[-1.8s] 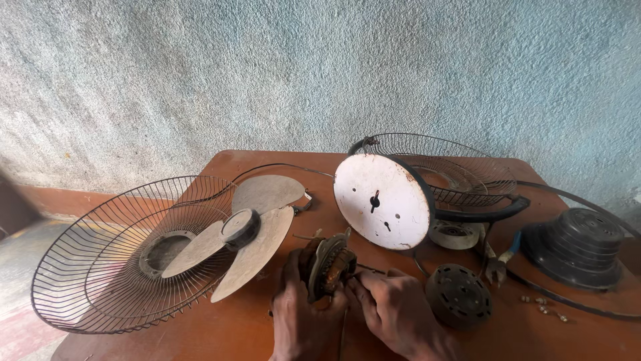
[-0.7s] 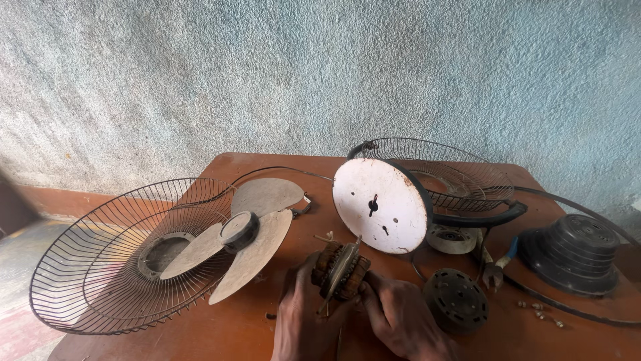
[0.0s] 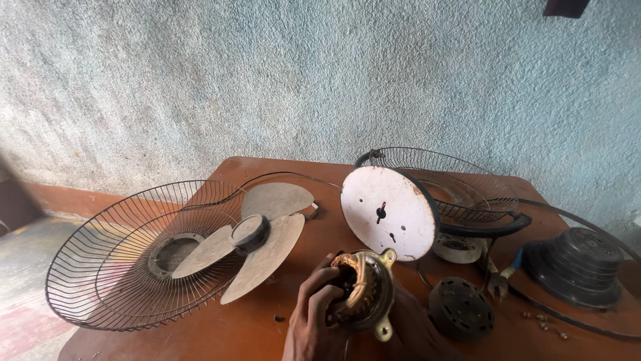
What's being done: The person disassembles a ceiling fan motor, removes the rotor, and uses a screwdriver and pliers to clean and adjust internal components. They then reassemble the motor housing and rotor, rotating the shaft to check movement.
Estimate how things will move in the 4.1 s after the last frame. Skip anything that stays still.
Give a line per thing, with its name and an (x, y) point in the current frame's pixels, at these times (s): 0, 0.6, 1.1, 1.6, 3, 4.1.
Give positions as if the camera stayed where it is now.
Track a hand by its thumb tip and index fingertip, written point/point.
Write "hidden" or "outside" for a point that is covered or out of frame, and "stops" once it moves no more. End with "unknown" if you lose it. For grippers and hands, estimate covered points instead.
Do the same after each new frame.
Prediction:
fan motor with copper windings and shaft: (361, 291) (351, 286) (330, 272) (341, 279) stops
left hand: (360, 305)/(337, 288) (359, 313)/(333, 267) (343, 299)/(311, 257) (351, 307)/(324, 260) (346, 304)/(316, 267) (348, 305)/(322, 258)
right hand: (370, 302)/(361, 286) (373, 304)/(358, 275) (410, 274)/(391, 276) (396, 245)/(372, 256) (383, 287)/(389, 314) (371, 297)/(378, 305)

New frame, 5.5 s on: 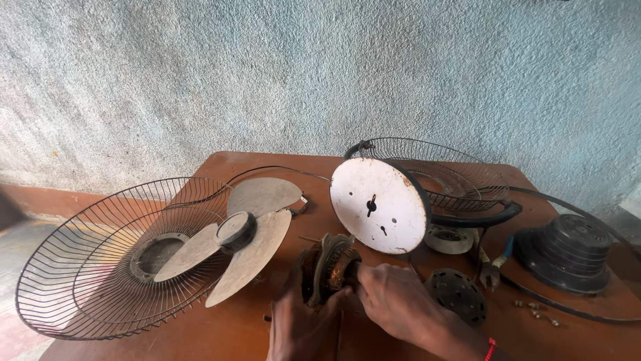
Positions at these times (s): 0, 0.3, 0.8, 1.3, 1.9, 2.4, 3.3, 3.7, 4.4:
fan motor with copper windings and shaft: (330, 268) (328, 267) (331, 270) (330, 268) (330, 268) (329, 269) (334, 271) (349, 270) (358, 281)
left hand: (345, 290)/(315, 247) (341, 289)/(311, 246) (346, 292)/(315, 246) (345, 289)/(315, 246) (344, 287)/(315, 244) (346, 288)/(317, 247) (353, 292)/(317, 247) (315, 277)/(311, 252) (327, 287)/(326, 274)
right hand: (366, 290)/(378, 297) (369, 277)/(367, 279) (358, 287)/(362, 301) (367, 290)/(376, 301) (353, 276)/(358, 301) (358, 286)/(369, 292) (344, 311)/(355, 239) (362, 301)/(371, 244) (372, 311)/(372, 247)

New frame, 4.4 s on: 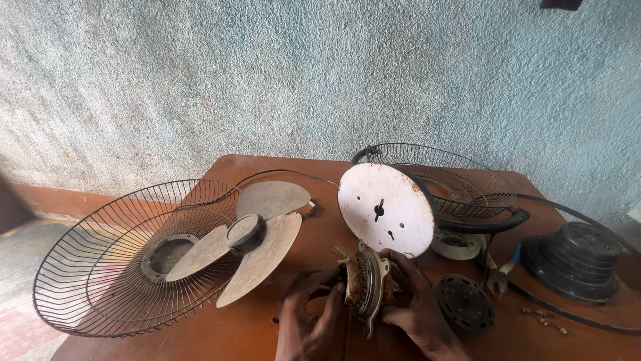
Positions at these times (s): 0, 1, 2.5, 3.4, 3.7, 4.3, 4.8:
fan motor with copper windings and shaft: (367, 284) (360, 283) (342, 265) (331, 263) stops
left hand: (336, 289)/(335, 276) (311, 275)/(315, 284) (316, 267)/(313, 257) (299, 269)/(298, 261) (302, 268)/(298, 264) (345, 287)/(331, 299) (332, 278)/(324, 269)
right hand: (380, 314)/(380, 250) (373, 313)/(376, 251) (367, 293)/(365, 246) (360, 298)/(355, 266) (370, 285)/(369, 266) (376, 284)/(376, 271) (383, 285)/(379, 274)

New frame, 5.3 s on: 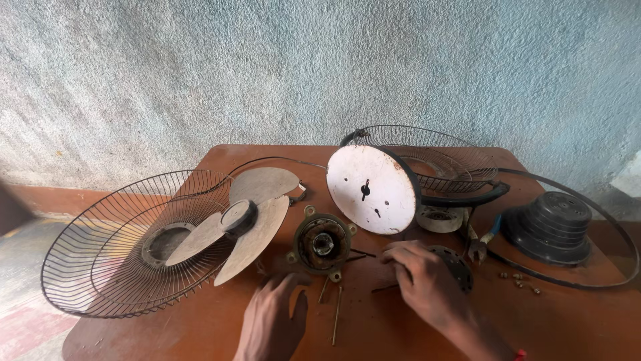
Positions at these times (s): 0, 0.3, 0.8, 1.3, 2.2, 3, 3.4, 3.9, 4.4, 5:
screwdriver: (392, 288) (392, 288) (392, 288) (392, 288) (376, 291) (382, 286) (406, 255) (440, 233) (425, 241) (379, 223)
left hand: (303, 295)/(306, 276) (326, 317)/(327, 301) (352, 344)/(348, 301) (281, 306)/(276, 288) (271, 305)/(276, 283) (282, 310)/(283, 297) (287, 309)/(284, 300) (282, 306)/(282, 294) (299, 308)/(296, 299) (235, 246)/(230, 241)
right hand: (393, 264)/(382, 257) (389, 270)/(383, 262) (357, 315)/(341, 294) (408, 284)/(390, 271) (382, 290)/(371, 279) (371, 289)/(370, 281) (400, 247)/(385, 248) (427, 233)/(420, 242) (412, 245)/(408, 253) (360, 226)/(367, 245)

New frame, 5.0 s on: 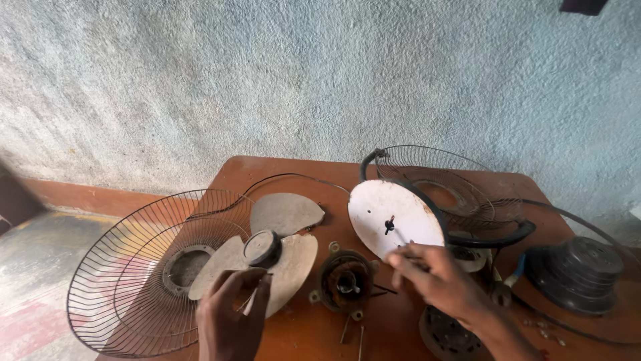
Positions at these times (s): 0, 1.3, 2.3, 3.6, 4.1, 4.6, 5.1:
grey three-blade fan propeller: (261, 248) (207, 212) (190, 261) (183, 264) stops
screwdriver: (418, 264) (275, 174) (253, 233) (378, 179) (449, 217) (452, 235) (457, 258)
left hand: (266, 281)/(260, 274) (135, 226)/(134, 235) (149, 263)/(148, 265) (215, 236)/(211, 227) (318, 214)/(315, 197) (359, 207)/(357, 193) (360, 197)/(350, 199)
right hand: (393, 262)/(399, 280) (268, 184)/(271, 189) (249, 237)/(260, 238) (366, 184)/(366, 195) (417, 243)/(440, 219) (416, 252)/(433, 238) (433, 256)/(438, 258)

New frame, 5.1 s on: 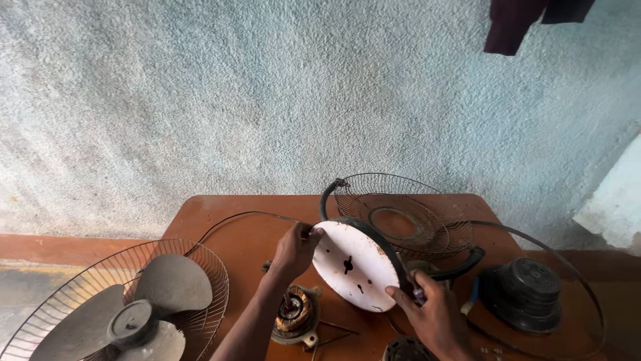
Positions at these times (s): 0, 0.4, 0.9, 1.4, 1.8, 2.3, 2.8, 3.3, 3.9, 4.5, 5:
fan stand with white base plate and rear grille: (365, 257) (371, 253) (369, 249) (388, 252) (391, 251) (391, 253) (395, 252) (398, 255) (404, 255) (403, 254) (397, 251)
screwdriver: (415, 288) (428, 268) (440, 254) (423, 294) (418, 302) (408, 296) (404, 299) (399, 296) (399, 294) (397, 288) (398, 286)
left hand: (320, 230)/(312, 231) (321, 238)/(310, 254) (323, 253)/(310, 254) (385, 263)/(383, 219) (393, 266)/(383, 220) (391, 264)/(382, 219) (394, 263)/(382, 221) (395, 269)/(386, 218) (394, 263)/(389, 219) (394, 261)/(385, 219) (399, 263)/(380, 221)
right hand: (391, 289)/(398, 288) (402, 268)/(414, 273) (414, 259)/(423, 264) (420, 295)/(412, 289) (410, 307)/(414, 319) (398, 301)/(402, 310) (394, 299)/(400, 304) (390, 300)/(397, 303) (394, 300)/(397, 303) (396, 287)/(386, 292) (400, 281)/(386, 287)

